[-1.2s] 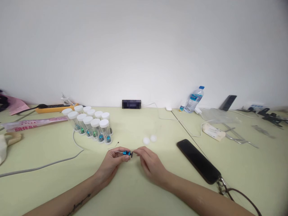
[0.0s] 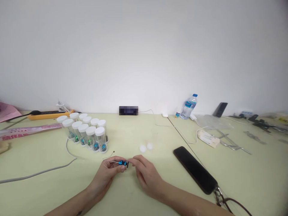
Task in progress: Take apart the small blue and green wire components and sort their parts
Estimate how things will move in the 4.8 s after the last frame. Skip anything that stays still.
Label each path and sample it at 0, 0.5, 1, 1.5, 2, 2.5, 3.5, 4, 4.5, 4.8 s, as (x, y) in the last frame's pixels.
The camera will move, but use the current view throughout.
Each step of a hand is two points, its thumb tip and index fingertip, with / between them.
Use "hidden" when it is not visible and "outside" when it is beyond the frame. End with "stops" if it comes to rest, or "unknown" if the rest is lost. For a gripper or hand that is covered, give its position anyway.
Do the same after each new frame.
blue metal component with wire: (123, 163) (123, 162) (122, 163) (122, 162) (123, 162) (123, 162) (126, 178) (130, 161) (160, 127) (160, 116)
left hand: (126, 166)/(126, 161) (126, 165)/(126, 160) (126, 166)/(126, 160) (126, 165)/(126, 160) (126, 165)/(126, 160) (125, 166)/(125, 160) (128, 181)/(132, 177) (129, 157)/(138, 156) (147, 126)/(146, 124) (159, 136)/(154, 130)
right hand: (140, 170)/(127, 161) (140, 170)/(127, 162) (139, 168)/(129, 160) (140, 169)/(128, 162) (139, 168)/(128, 164) (139, 168)/(130, 163) (133, 177)/(132, 187) (136, 139)/(130, 143) (169, 109)/(162, 113) (171, 106)/(164, 108)

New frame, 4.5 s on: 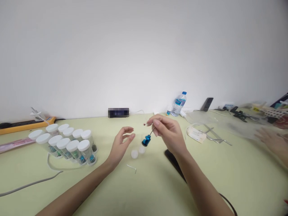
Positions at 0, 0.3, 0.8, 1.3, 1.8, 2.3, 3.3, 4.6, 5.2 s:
blue metal component with wire: (147, 140) (147, 126) (139, 134) (128, 141) (117, 150) (121, 149) hidden (120, 152) hidden
clear plastic tube with white base: (142, 142) (142, 142) (129, 139) (126, 139) (119, 143) (120, 141) (124, 140) (123, 146) (130, 142)
white round tube cap: (135, 154) (135, 154) (135, 154) (135, 154) (135, 154) (135, 154) (135, 154) (136, 141) (140, 138)
small silver hex key: (132, 168) (132, 168) (132, 168) (132, 168) (132, 168) (136, 157) (143, 134) hidden hidden
left hand: (135, 135)/(135, 131) (149, 142)/(144, 135) (141, 140)/(137, 131) (140, 141)/(135, 133) (128, 133)/(124, 126) (123, 130)/(119, 128) (133, 145)/(130, 136) (132, 139)/(132, 132) (137, 142)/(139, 148)
right hand: (155, 120)/(148, 124) (158, 114)/(151, 116) (153, 118)/(145, 123) (143, 131)/(134, 136) (138, 136)/(138, 128) (136, 177)/(132, 180) (145, 132)/(143, 132) (138, 146)/(136, 140) (142, 142)/(136, 135)

